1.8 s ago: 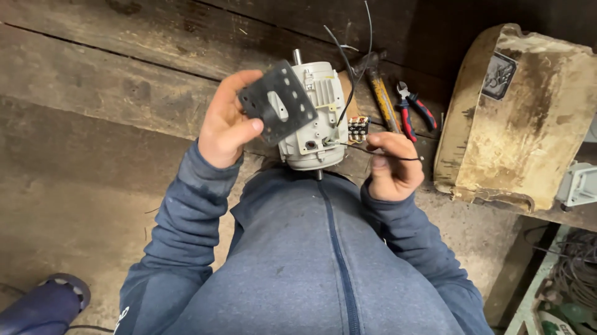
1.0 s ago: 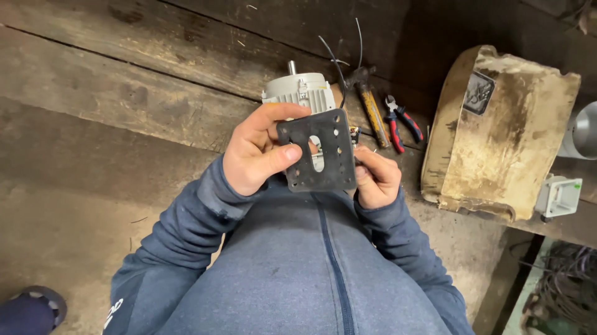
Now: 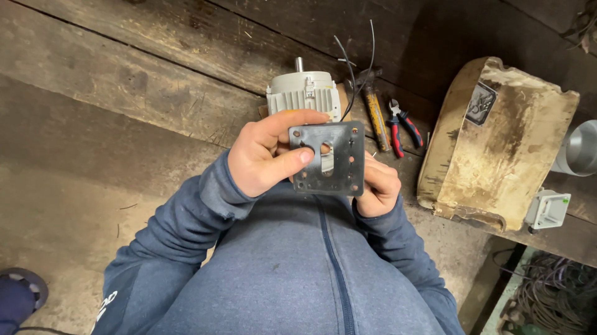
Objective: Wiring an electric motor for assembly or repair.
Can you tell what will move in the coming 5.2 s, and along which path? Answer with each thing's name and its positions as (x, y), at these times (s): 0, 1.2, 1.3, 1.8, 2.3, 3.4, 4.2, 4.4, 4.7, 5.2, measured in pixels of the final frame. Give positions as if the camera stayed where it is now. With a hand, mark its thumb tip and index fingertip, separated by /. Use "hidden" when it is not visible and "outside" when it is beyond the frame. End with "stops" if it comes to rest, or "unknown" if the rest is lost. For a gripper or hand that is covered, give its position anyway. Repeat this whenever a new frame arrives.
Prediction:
black square rubber gasket: (327, 158) (329, 157) (323, 150) (310, 138) (314, 140) (313, 143) (310, 138) (312, 137) (312, 136) (313, 132)
long black motor lead wire: hidden (344, 161) (339, 154) (323, 148) hidden hidden (321, 154) (321, 154) (316, 167) (317, 151)
black motor lead wire: (352, 74) (352, 74) (352, 74) (352, 74) (352, 74) (352, 74) (334, 98) (343, 94) stops
left hand: (307, 153)/(321, 119) (310, 157)/(325, 121) (306, 152)/(321, 120) (297, 141)/(308, 118) (300, 144)/(318, 109) (305, 140)/(310, 130) (304, 133)/(308, 124) (305, 132)/(309, 123) (308, 130)/(309, 120) (306, 125)/(310, 117)
right hand: (350, 175)/(345, 168) (344, 176)/(346, 150) (342, 166)/(345, 146) (328, 152)/(330, 139) (346, 132)/(365, 99) (361, 129)/(349, 121) (345, 130)/(332, 83) (350, 123)/(354, 79) (319, 165)/(332, 155) (313, 168)/(329, 180)

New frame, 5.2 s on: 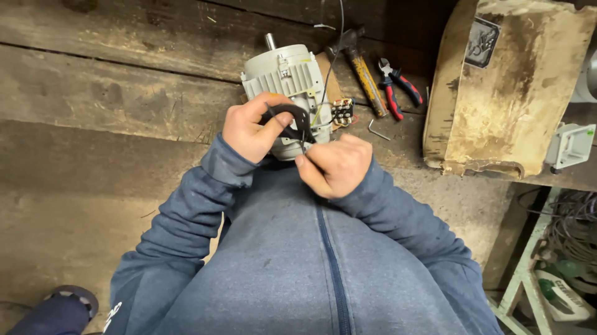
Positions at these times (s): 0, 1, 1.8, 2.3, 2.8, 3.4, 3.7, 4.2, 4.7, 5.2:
black square rubber gasket: (295, 120) (296, 125) (299, 125) (299, 127) (299, 124) (290, 122) (292, 123) (306, 134) (311, 132) (313, 132)
long black motor lead wire: (300, 141) (269, 144) (269, 144) (269, 144) (269, 144) (269, 144) (280, 154) (315, 137) (338, 99) (337, 92)
black motor lead wire: (295, 85) (295, 85) (295, 85) (295, 85) (298, 84) (291, 115) (292, 117) (293, 121) (287, 101) (286, 133)
dark grey motor lead wire: (336, 51) (328, 65) (325, 93) (323, 96) (317, 112) (325, 105) (328, 103) (334, 98) (310, 102) (290, 92)
left hand: (286, 114)/(290, 105) (289, 119)/(291, 109) (292, 120)/(292, 108) (293, 121)/(292, 109) (294, 114)/(294, 107) (288, 112)/(294, 87) (293, 112)/(298, 90) (315, 146)/(322, 82) (325, 148)/(320, 108) (326, 140)/(317, 85)
right hand: (300, 159)/(319, 168) (346, 77)/(333, 65) (339, 88)/(329, 83) (334, 94)/(323, 90) (340, 128)/(316, 69) (296, 132)/(294, 115) (309, 125)/(306, 115) (318, 118)/(314, 107) (320, 124)/(323, 98) (332, 128)/(331, 109)

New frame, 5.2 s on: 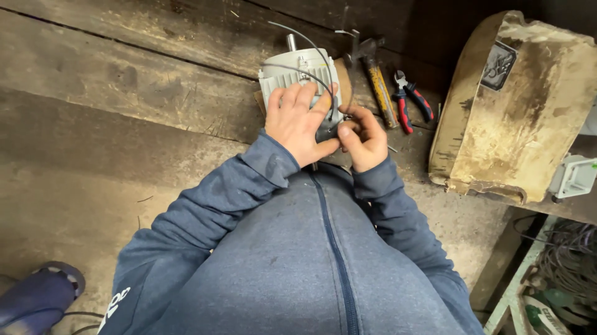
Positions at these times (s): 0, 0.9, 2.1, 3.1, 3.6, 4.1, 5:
black square rubber gasket: (325, 131) (311, 139) (320, 147) (324, 132) (321, 129) stops
long black motor lead wire: (352, 93) (373, 155) stops
dark grey motor lead wire: (319, 53) (319, 53) (319, 53) (319, 53) (319, 53) (331, 57) (323, 59)
left hand: (338, 140)/(333, 85) (320, 123)/(328, 102) (326, 126)/(333, 113) (330, 147)/(328, 96) (330, 145)/(319, 94) (330, 141)/(319, 90) (332, 142)/(319, 89)
right hand: (343, 129)/(343, 110) (334, 142)/(335, 117) (337, 140)/(337, 130) (337, 124)/(342, 109) (333, 118)/(337, 100) (332, 111)/(338, 101) (331, 111)/(337, 112)

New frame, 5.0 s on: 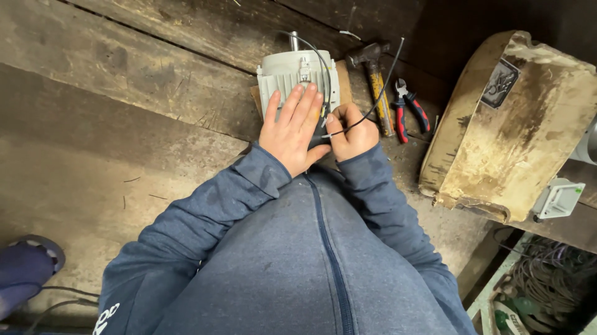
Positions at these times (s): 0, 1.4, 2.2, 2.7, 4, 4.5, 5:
black square rubber gasket: (317, 133) (309, 127) (307, 127) (308, 127) (311, 133) stops
dark grey motor lead wire: (326, 63) (329, 58) (314, 62) (315, 62) (327, 68) (330, 64) (330, 51)
left hand: (326, 149)/(318, 93) (311, 148)/(302, 94) (309, 150)/(305, 96) (312, 152)/(305, 96) (311, 154)/(316, 103) (311, 160)/(315, 111) (309, 152)/(316, 111)
right hand: (329, 117)/(335, 118) (334, 113)/(338, 114) (330, 120)/(331, 107) (329, 117)/(332, 98) (331, 115)/(345, 114) (330, 115)/(341, 102) (335, 120)/(333, 105)

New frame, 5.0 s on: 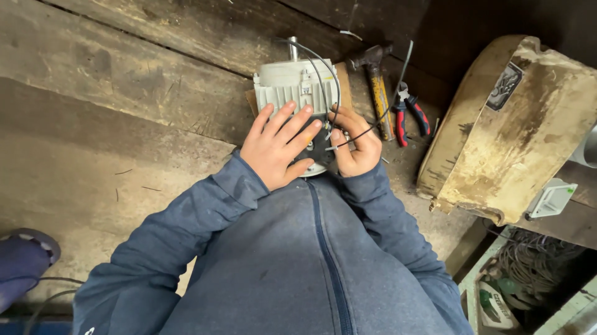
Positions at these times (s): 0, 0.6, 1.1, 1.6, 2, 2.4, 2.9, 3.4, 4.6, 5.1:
black square rubber gasket: (313, 142) (310, 132) (307, 129) (306, 130) (310, 130) (310, 129) (302, 131) (304, 132) (308, 131) (312, 132)
long black motor lead wire: (386, 112) (386, 112) (386, 112) (386, 112) (386, 112) (386, 112) (386, 112) (353, 151) (394, 149) (395, 176)
black motor lead wire: (318, 79) (318, 79) (318, 79) (318, 79) (318, 79) (318, 79) (318, 79) (318, 79) (332, 128) (350, 159)
left hand: (308, 164)/(317, 123) (307, 160)/(322, 130) (308, 158)/(322, 141) (307, 159)/(322, 138) (307, 159)/(323, 135) (306, 159)/(322, 133) (306, 157)/(322, 135) (307, 160)/(321, 138) stops
right hand: (336, 132)/(334, 116) (334, 133)/(333, 114) (331, 140)/(331, 116) (334, 146)/(334, 120) (330, 147)/(332, 119) (330, 145)/(332, 116) (332, 145)/(331, 111) (329, 147)/(332, 140) (331, 138)/(334, 120) (330, 144)/(333, 140)

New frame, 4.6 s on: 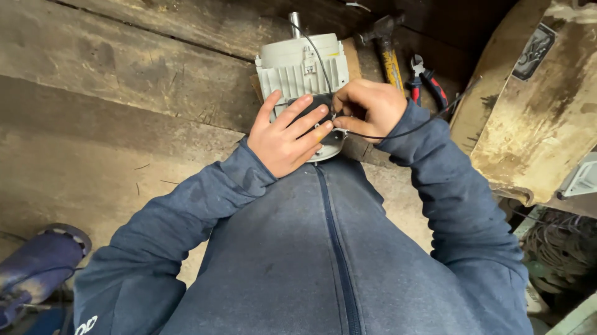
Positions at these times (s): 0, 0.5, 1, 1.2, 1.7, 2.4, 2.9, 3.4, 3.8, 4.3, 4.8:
long black motor lead wire: (406, 133) (406, 163) (410, 127) (412, 109) stops
black motor lead wire: (338, 114) (356, 145) (346, 133) (359, 140) (357, 144) (354, 148) (346, 108) (350, 134) (322, 131) (302, 145) (306, 65)
dark grey motor lead wire: (320, 61) (320, 61) (320, 61) (320, 61) (320, 61) (316, 107) (312, 86) (346, 118) (308, 93) (312, 113) (312, 64)
right hand: (337, 124)/(340, 105) (336, 130)/(338, 126) (332, 124)/(341, 116) (341, 128)/(339, 119) (346, 105)/(339, 90) (343, 117)/(340, 110) (346, 113)/(338, 94) (345, 117)/(334, 106) (348, 118)/(339, 98) (339, 114)/(335, 103) (329, 107)/(332, 99)

